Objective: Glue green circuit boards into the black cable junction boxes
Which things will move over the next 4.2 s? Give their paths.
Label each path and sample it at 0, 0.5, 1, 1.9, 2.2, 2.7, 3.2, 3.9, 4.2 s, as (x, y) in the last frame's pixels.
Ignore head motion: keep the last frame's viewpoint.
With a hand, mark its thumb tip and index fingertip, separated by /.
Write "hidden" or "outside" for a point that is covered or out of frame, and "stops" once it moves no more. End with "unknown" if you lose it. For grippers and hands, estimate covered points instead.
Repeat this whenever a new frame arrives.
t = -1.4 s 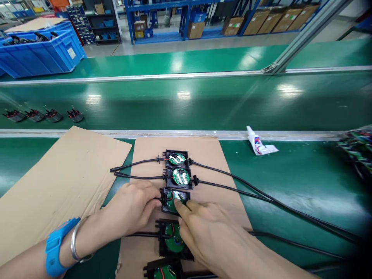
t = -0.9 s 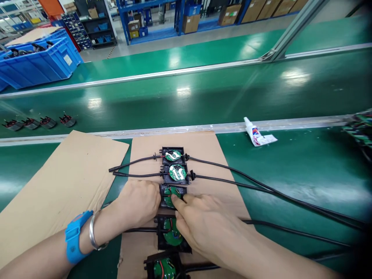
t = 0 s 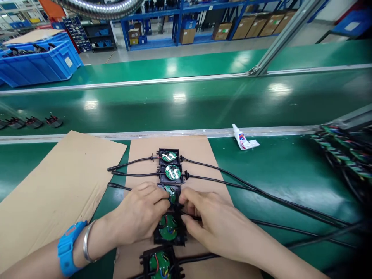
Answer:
black junction box with green board and cables: (171, 195) (171, 195) (171, 197) (170, 198) (171, 204) (167, 205) stops
left hand: (161, 207)/(170, 207) (162, 209)/(170, 211) (160, 213)/(176, 202) (155, 216)/(179, 203) (160, 210)/(181, 202) (155, 176)/(159, 177) (160, 171)/(164, 171) (155, 172)/(159, 174) (157, 171)/(158, 177)
right hand: (189, 215)/(182, 209) (187, 211)/(192, 222) (189, 199)/(188, 209) (192, 198)/(188, 209) (192, 197)/(187, 204) (203, 192)/(187, 183) (188, 189)/(181, 192) (178, 184)/(172, 180) (178, 183)/(174, 184)

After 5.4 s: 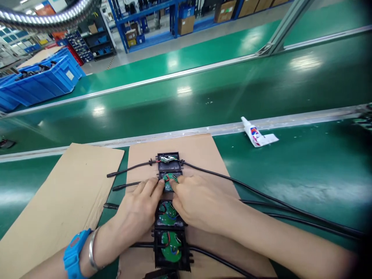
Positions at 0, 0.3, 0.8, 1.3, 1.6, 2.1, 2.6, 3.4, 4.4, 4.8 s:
black junction box with green board and cables: (170, 182) (170, 183) (172, 186) (175, 191) (173, 188) (170, 187) (166, 187) (171, 188) stops
left hand: (148, 196)/(164, 181) (155, 190)/(165, 183) (160, 195)/(168, 198) (158, 201)/(177, 191) (158, 203)/(178, 190) (151, 188)/(160, 181) (150, 185)/(153, 191) (152, 158)/(153, 160) (157, 158)/(158, 159) (153, 160)/(157, 159)
right hand: (178, 194)/(177, 195) (183, 193)/(177, 192) (186, 195)/(188, 203) (189, 190)/(188, 197) (189, 189)/(188, 194) (185, 187)/(178, 186) (152, 204)/(159, 201) (192, 168)/(188, 172) (172, 164)/(176, 170) (174, 165)/(172, 166)

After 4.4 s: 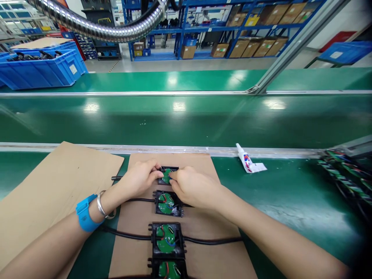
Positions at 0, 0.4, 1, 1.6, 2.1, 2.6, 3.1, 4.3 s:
black junction box with green board and cables: (168, 176) (168, 175) (167, 180) (168, 178) (170, 181) (170, 180) (170, 181) (160, 182)
left hand: (160, 171)/(160, 172) (155, 173)/(158, 171) (151, 179)/(150, 185) (152, 190)/(161, 178) (163, 186)/(166, 190) (161, 187)/(169, 185) (158, 191)/(173, 183) (151, 179)/(152, 182)
right hand: (174, 179)/(177, 186) (176, 180)/(172, 181) (175, 186)/(172, 188) (176, 188)/(171, 186) (188, 191)/(183, 188) (186, 181)/(186, 186) (184, 184)/(182, 188) (155, 190)/(157, 186)

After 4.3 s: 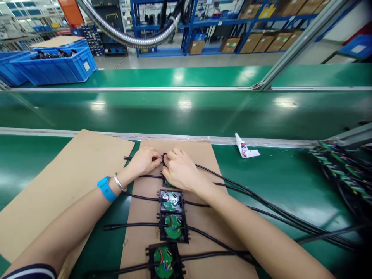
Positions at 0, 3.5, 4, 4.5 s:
white plastic parts bag: hidden hidden (8, 263) outside

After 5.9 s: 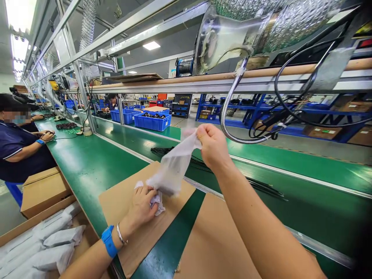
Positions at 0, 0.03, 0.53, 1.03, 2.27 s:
white plastic parts bag: (173, 167) (175, 165) (196, 188) (193, 184) (165, 157)
white plastic parts bag: (152, 198) (152, 195) (153, 191) (148, 184) (142, 126)
white plastic parts bag: (157, 207) (157, 206) (141, 203) stops
left hand: (155, 203)/(158, 195) (155, 202)/(158, 196) (145, 177)/(146, 179) (139, 172)/(138, 171) (137, 174)/(135, 171)
right hand: (194, 127)/(194, 135) (198, 123)/(198, 131) (159, 192)/(161, 186) (150, 176)/(151, 172) (157, 69)/(158, 82)

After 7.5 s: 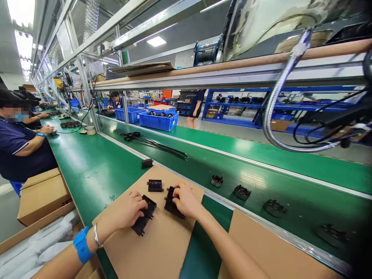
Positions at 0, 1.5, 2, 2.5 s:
empty black plastic housing: (144, 215) outside outside outside
left hand: (140, 212)/(144, 214) outside outside unknown
right hand: (174, 200)/(173, 201) outside unknown

